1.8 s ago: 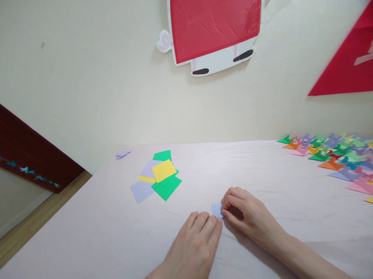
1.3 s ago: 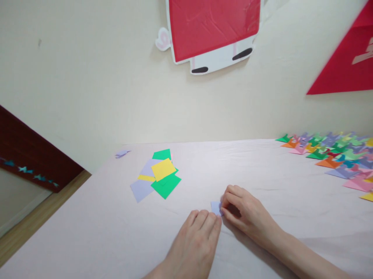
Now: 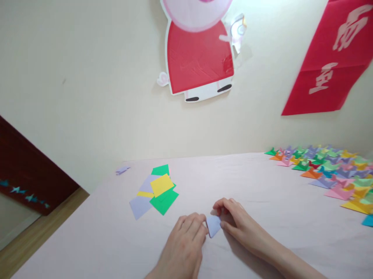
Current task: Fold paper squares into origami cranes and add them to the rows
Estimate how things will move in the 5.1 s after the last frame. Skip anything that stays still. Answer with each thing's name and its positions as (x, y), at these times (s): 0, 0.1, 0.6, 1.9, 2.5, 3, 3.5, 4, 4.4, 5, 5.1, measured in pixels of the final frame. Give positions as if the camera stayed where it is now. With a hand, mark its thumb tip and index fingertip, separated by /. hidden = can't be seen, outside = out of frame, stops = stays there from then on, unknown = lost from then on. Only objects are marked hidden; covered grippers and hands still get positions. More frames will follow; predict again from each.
lavender origami paper: (213, 225) (214, 220) (213, 230) (210, 229) (210, 228) (210, 226) (209, 228) (209, 229) (206, 230) (206, 222) (206, 220)
left hand: (199, 240)/(211, 235) (202, 237)/(218, 230) (214, 232)/(210, 222) (203, 227)/(206, 233) (201, 225)/(206, 229) (202, 226)/(207, 227) (199, 231)/(206, 225) (199, 235)/(207, 225) (195, 242)/(204, 227) (202, 219)/(205, 222) (202, 217)/(204, 221)
right hand: (229, 225)/(216, 214) (225, 221)/(215, 210) (223, 222)/(218, 227) (215, 224)/(216, 230) (215, 224)/(216, 227) (216, 224)/(213, 225) (223, 225)/(211, 223) (220, 226)/(211, 225) (219, 225)/(212, 229) (210, 218)/(211, 224) (212, 216)/(214, 224)

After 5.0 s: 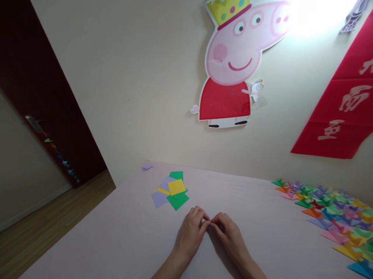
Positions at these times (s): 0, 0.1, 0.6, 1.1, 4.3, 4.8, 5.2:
lavender origami paper: (209, 223) (209, 221) (216, 211) (217, 211) (215, 221) stops
left hand: (207, 220)/(209, 222) (207, 218)/(208, 221) (216, 207)/(214, 210) (215, 213)/(217, 213) unknown
right hand: (212, 221)/(212, 226) (214, 220)/(215, 227) (220, 212)/(221, 219) (221, 213)/(220, 213) (225, 231)/(220, 238) (221, 223)/(218, 229) (224, 224)/(220, 228)

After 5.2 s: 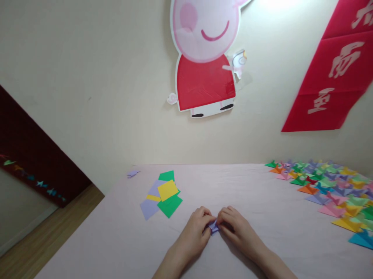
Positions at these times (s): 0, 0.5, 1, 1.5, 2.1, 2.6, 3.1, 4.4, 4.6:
left hand: (207, 230)/(219, 228) (213, 220)/(215, 223) (212, 224)/(214, 225) (211, 218)/(213, 223) (212, 221)/(213, 223) (213, 222)/(213, 223) (209, 217)/(212, 223) (208, 216)/(212, 221) (209, 213)/(213, 220)
right hand: (222, 224)/(219, 230) (221, 219)/(219, 224) (220, 221)/(219, 224) (219, 221)/(216, 220) (216, 215)/(216, 224) (219, 218)/(217, 224) (215, 218)/(216, 223) stops

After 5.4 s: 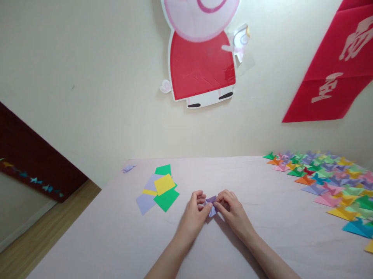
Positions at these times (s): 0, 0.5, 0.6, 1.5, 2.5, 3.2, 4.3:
lavender origami paper: (212, 205) (213, 206) (213, 207) (213, 210) (213, 212) (218, 210) (216, 212)
left hand: (210, 203)/(204, 194) (217, 212)/(217, 202) (217, 212)/(219, 204) (215, 204)/(215, 205) unknown
right hand: (216, 202)/(218, 207) (216, 205)/(212, 205) (217, 205)/(212, 208) (218, 202)/(215, 201) (216, 202)/(218, 209) (229, 202)/(224, 193) (227, 204)/(220, 192)

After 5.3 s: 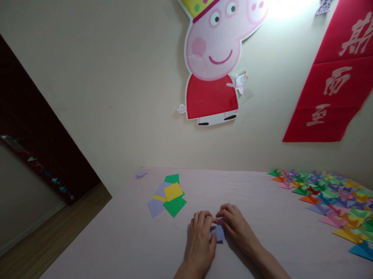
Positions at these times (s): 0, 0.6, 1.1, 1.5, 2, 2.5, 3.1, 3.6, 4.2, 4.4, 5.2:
lavender origami paper: (218, 233) (216, 238) (220, 232) (223, 236) (224, 237) (222, 236) (221, 236) (220, 217) (221, 225) (221, 224) (224, 222)
left hand: (209, 233)/(217, 225) (209, 235)/(219, 234) (215, 236)/(219, 235) (217, 232)/(222, 232) (219, 229)/(222, 231) (218, 225)/(222, 231) (220, 223)/(221, 227) (220, 213)/(219, 211) (226, 231)/(231, 225) (226, 226)/(230, 226) (222, 243)/(223, 223)
right hand: (223, 219)/(218, 221) (227, 237)/(221, 240) (232, 235)/(225, 240) (235, 235)/(227, 235) (229, 228)/(228, 234) (227, 229)/(225, 229) (225, 228)/(224, 228) (224, 213)/(226, 219) (223, 221)/(219, 225) (221, 218)/(220, 224) (224, 214)/(223, 219)

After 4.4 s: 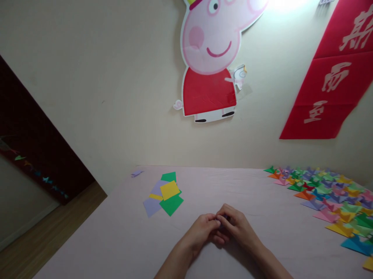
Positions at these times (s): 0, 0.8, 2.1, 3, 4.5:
left hand: (223, 224)/(227, 224) (219, 240)/(220, 221) (233, 251)/(216, 220) (219, 231)/(217, 211) (217, 218)/(218, 221)
right hand: (219, 216)/(217, 222) (221, 211)/(220, 217) (228, 214)/(224, 202) (230, 213)/(225, 202) (224, 216)/(225, 222)

